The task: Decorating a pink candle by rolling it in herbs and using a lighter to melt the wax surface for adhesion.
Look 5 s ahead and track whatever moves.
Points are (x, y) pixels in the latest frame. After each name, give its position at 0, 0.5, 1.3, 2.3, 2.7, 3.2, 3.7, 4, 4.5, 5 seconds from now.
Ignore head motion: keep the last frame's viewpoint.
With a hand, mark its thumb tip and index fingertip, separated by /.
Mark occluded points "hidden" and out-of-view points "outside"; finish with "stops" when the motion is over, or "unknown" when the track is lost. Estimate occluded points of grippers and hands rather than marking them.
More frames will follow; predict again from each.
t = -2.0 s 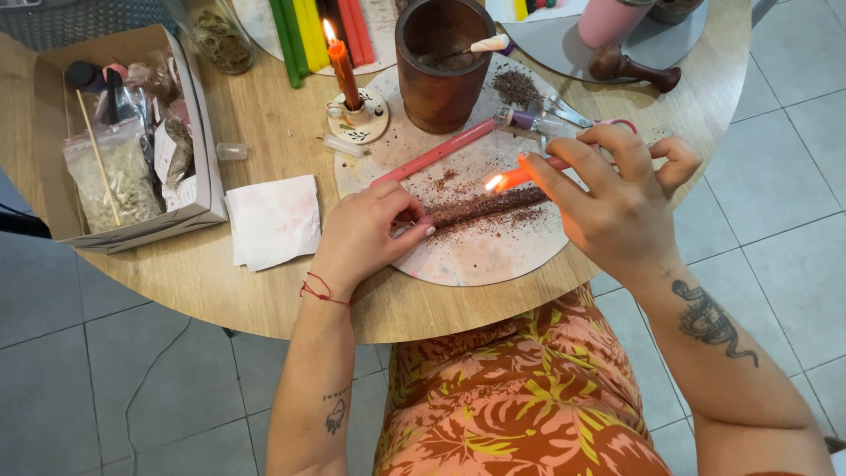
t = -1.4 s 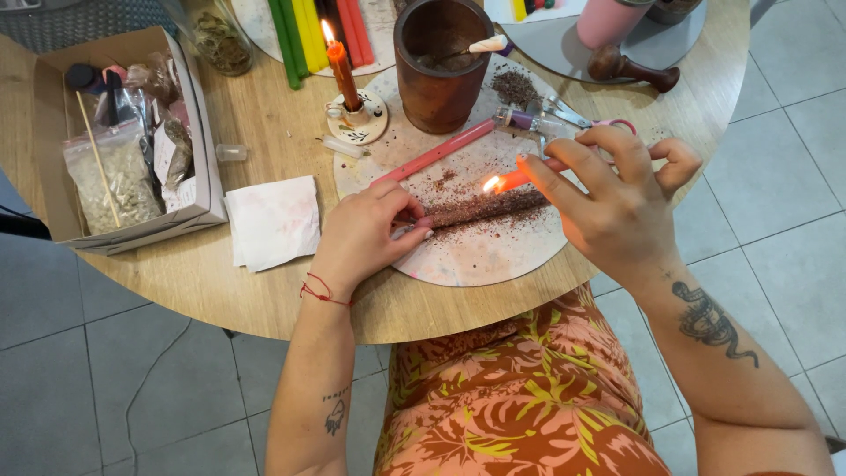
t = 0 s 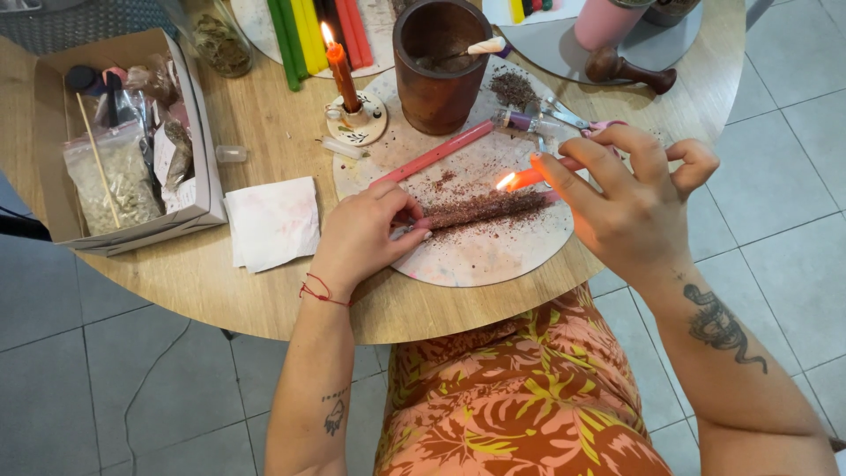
lit thin pink candle: (546, 172) (528, 174) (522, 174) (520, 175) (519, 175) (517, 174) (515, 174) stops
right hand: (582, 149)/(542, 167) (571, 152)/(527, 168) (563, 154)/(522, 169) (564, 153)/(520, 168) (562, 155)/(519, 169) (561, 154)/(517, 167) (558, 152)/(514, 166) stops

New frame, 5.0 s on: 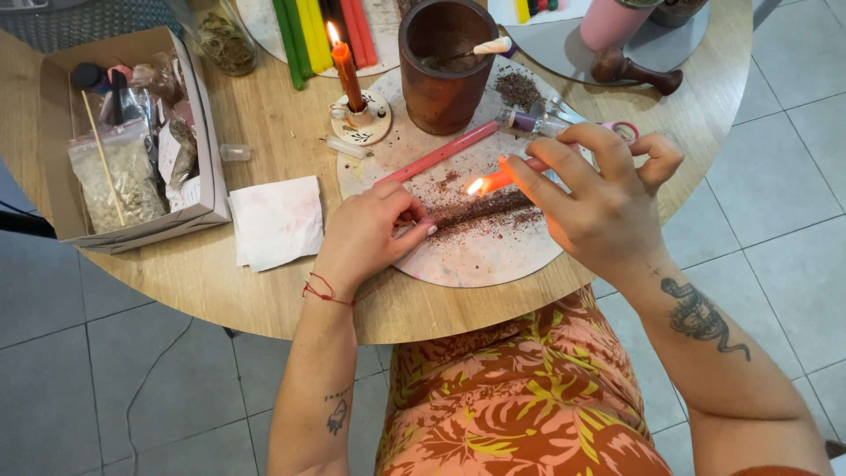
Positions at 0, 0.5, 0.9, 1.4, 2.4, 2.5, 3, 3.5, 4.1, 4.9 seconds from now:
right hand: (564, 155)/(515, 168) (563, 155)/(515, 168) (564, 156)/(516, 168) (562, 157)/(515, 171) (561, 154)/(522, 171) (563, 155)/(522, 170) (565, 152)/(522, 169) (558, 159)/(514, 173) (547, 156)/(510, 174) (547, 150)/(509, 168)

